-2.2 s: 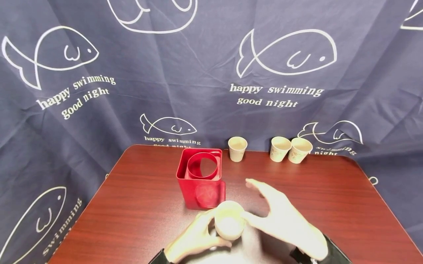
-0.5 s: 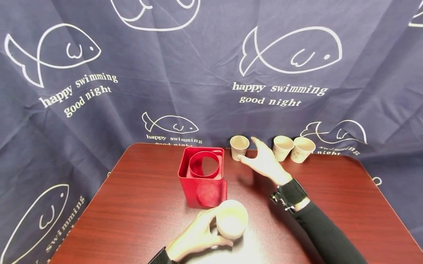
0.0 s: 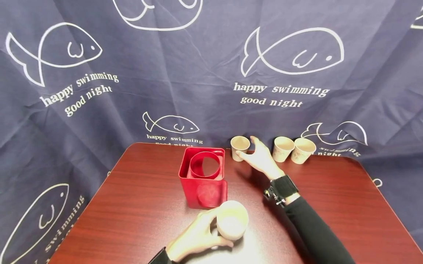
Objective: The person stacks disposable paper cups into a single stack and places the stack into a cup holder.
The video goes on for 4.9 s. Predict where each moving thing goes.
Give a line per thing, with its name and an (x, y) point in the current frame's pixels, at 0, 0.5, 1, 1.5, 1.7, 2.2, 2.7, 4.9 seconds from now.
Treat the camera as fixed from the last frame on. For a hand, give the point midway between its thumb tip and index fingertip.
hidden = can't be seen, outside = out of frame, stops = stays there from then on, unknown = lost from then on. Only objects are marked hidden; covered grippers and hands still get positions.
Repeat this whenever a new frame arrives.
white paper cup: (240, 147) (239, 148) (239, 148) (238, 149) (237, 150) (237, 156) (238, 161) hidden
right hand: (243, 145) (240, 143) (239, 143) (235, 146) (235, 146) (234, 154) (235, 159) unknown

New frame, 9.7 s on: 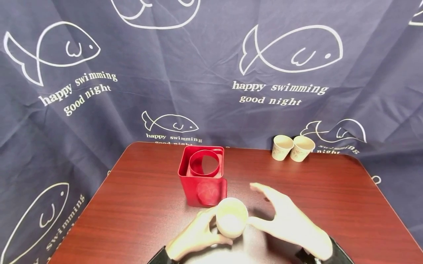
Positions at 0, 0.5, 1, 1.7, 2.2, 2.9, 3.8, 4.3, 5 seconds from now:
white paper cup: (302, 148) (302, 148) (302, 148) (302, 148) (302, 148) (301, 148) (302, 152) (298, 157) (289, 163)
right hand: (247, 204) (268, 184) (280, 178) (297, 156) (301, 145) (304, 141) (307, 147) (301, 153) (291, 161)

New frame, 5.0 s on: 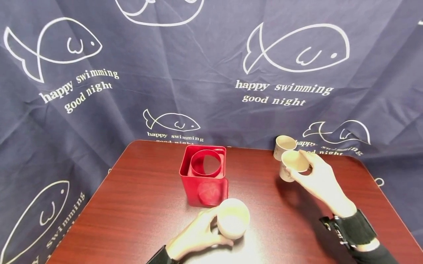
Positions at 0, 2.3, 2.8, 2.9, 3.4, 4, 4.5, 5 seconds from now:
white paper cup: (293, 164) hidden (244, 197) (244, 198) (240, 203) (236, 212) (233, 216) (233, 217)

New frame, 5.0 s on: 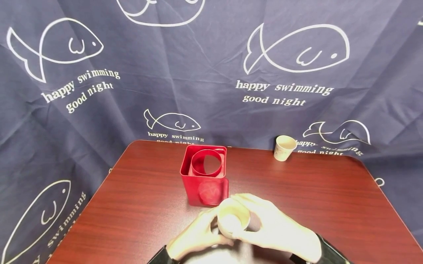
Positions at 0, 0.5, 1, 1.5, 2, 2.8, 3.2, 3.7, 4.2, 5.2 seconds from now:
white paper cup: (285, 147) (285, 147) (285, 147) (285, 147) (285, 147) (285, 147) (283, 147) (275, 148) (260, 157) (251, 173)
right hand: (227, 222) (238, 217) (263, 190) (289, 164) (297, 150) (289, 141) (287, 141) (278, 145) (262, 155) (250, 173)

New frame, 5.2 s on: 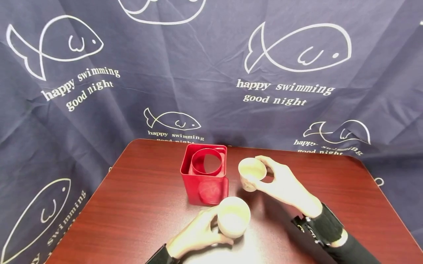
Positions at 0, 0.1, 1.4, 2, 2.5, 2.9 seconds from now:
white paper cup: (252, 173) (251, 174) (246, 192) (240, 204) (236, 209) (235, 211)
right hand: (250, 172) (250, 173) (245, 193) (238, 204) (235, 211) (233, 216)

